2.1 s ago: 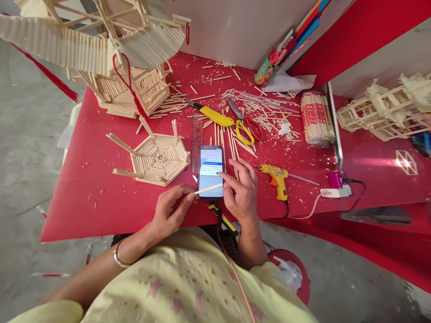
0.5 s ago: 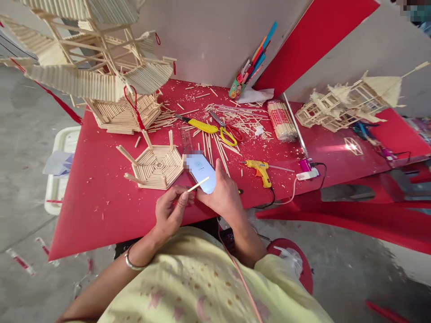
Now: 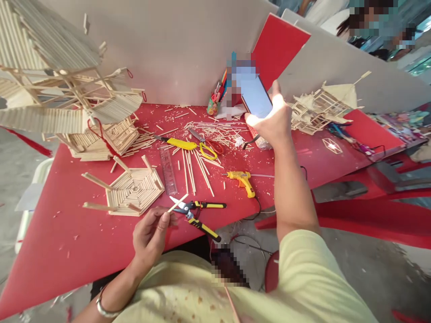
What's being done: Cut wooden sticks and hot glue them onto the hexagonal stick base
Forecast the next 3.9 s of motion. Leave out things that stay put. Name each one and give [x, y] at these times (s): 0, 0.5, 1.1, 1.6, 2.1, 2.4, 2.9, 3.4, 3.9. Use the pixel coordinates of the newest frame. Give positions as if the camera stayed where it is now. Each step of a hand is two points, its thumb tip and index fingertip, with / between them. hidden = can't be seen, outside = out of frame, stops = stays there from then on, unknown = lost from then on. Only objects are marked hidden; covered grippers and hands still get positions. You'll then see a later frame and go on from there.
smartphone: [253, 92] [241, 129] [244, 133] [244, 133] [244, 133] [245, 132] [243, 132] [242, 132] [241, 137]
wooden stick: [178, 203] [197, 183] [203, 183] [203, 185] [212, 178] [212, 173] [211, 174] [213, 174] [201, 187]
left hand: [167, 215]/[171, 216] [187, 193]/[190, 196] [192, 193]/[194, 195] [191, 193]/[192, 193] [205, 183]/[204, 184] [206, 178]/[204, 180] [205, 177]/[204, 181] [204, 181]/[205, 182] [193, 196]/[194, 203]
right hand: [248, 116]/[275, 84] [240, 139]/[252, 127] [204, 189]/[197, 185] [197, 189]/[195, 189] [237, 166]/[231, 165] [241, 140]/[256, 131] [238, 142]/[254, 128] [240, 142]/[253, 132] [210, 190]/[204, 177]

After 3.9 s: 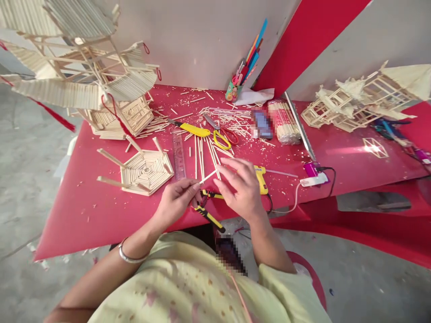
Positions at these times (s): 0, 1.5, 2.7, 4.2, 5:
wooden stick: [209, 177] [176, 200] [175, 189] [167, 189] [171, 195]
black and yellow snips: [204, 204] [192, 198] [194, 206] stops
yellow and red handled scissors: [219, 133] [219, 133] [219, 133] [202, 191] [204, 198]
left hand: [200, 185]/[201, 192] [173, 205]/[173, 215] [177, 187]/[184, 187] [174, 187]/[178, 191] [177, 197]/[183, 201]
right hand: [218, 181]/[213, 166] [183, 202]/[181, 199] [208, 154]/[205, 149] [197, 206]/[197, 180] [199, 209]/[199, 184]

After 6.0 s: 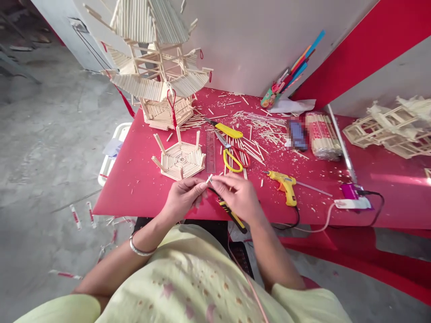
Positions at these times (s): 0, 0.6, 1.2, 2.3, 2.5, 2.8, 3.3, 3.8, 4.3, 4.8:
wooden stick: [209, 179] [188, 174] [189, 172] [191, 172] [191, 172] [191, 172] [191, 172] [191, 172] [190, 175] [195, 186]
right hand: [215, 181]/[211, 177] [198, 162]/[197, 169] [196, 159]/[195, 166] [197, 159]/[194, 167] [197, 159]/[194, 167] [197, 159]/[194, 167] [197, 159]/[194, 167] [197, 160]/[195, 167] [198, 163]/[195, 170] [213, 164]/[209, 169]

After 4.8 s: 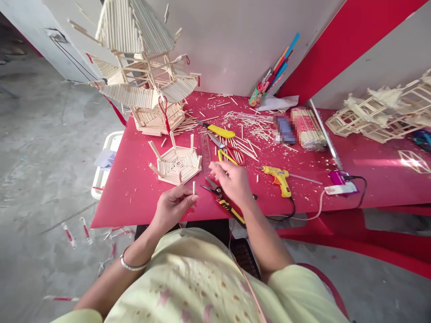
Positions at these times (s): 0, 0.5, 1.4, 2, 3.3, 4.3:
wooden stick: [194, 188] [193, 186] [206, 183] [207, 183] [206, 185] [202, 180]
clear plastic ruler: [205, 153] [205, 153] [214, 159] [214, 160] [214, 161] [201, 151]
left hand: [198, 195]/[195, 198] [197, 194]/[194, 196] [212, 190]/[211, 192] [212, 191]/[210, 193] [212, 193]/[209, 196] [206, 186]/[203, 189]
right hand: [209, 165]/[205, 171] [201, 159]/[208, 155] [216, 172]/[218, 177] [216, 172]/[217, 178] [215, 176]/[217, 179] [228, 154]/[229, 151]

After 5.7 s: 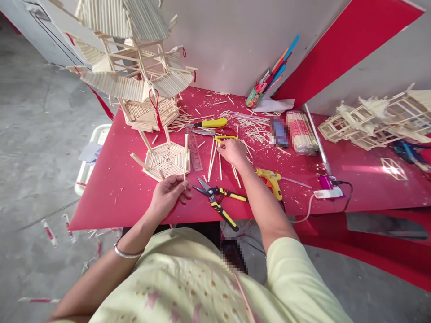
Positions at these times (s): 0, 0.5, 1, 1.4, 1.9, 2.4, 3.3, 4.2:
wooden stick: [185, 176] [185, 176] [194, 176] [208, 172] [210, 172] [206, 183] [205, 185] [204, 179]
short wooden stick: hidden hidden hidden hidden [225, 171] [211, 177] [208, 177] [222, 162]
left hand: [191, 181]/[188, 184] [191, 182]/[188, 185] [200, 182]/[196, 185] [213, 178]/[208, 181] [217, 178]/[212, 181] [212, 189]/[209, 189] [212, 191]/[209, 193] [212, 186]/[209, 189]
right hand: [220, 147]/[221, 148] [223, 156]/[224, 153] [253, 147]/[251, 148] [251, 150]/[250, 147] [222, 172]/[225, 177] [207, 178]/[208, 181] [204, 180]/[206, 182] [219, 158]/[217, 161]

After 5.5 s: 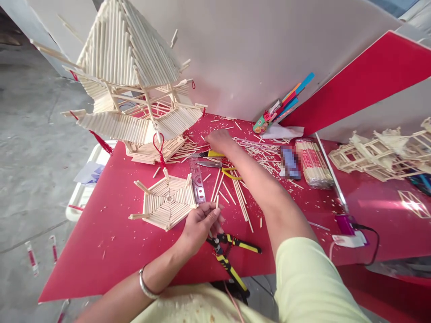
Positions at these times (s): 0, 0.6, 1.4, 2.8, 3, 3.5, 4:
wooden stick: [218, 203] [217, 205] [222, 234] hidden hidden hidden hidden
wooden stick: hidden [233, 178] [231, 221] [203, 224] [199, 223] [208, 231] [213, 231]
left hand: [224, 208]/[220, 210] [226, 215]/[221, 213] [231, 251]/[225, 241] [202, 250]/[199, 248] [194, 247]/[194, 244] [191, 252]/[197, 249] [187, 255]/[197, 245]
right hand: [213, 141]/[208, 143] [227, 188]/[226, 183] [225, 237]/[226, 236] [237, 277]/[231, 237] [246, 288]/[238, 245] [230, 295]/[226, 248] [221, 277]/[222, 246]

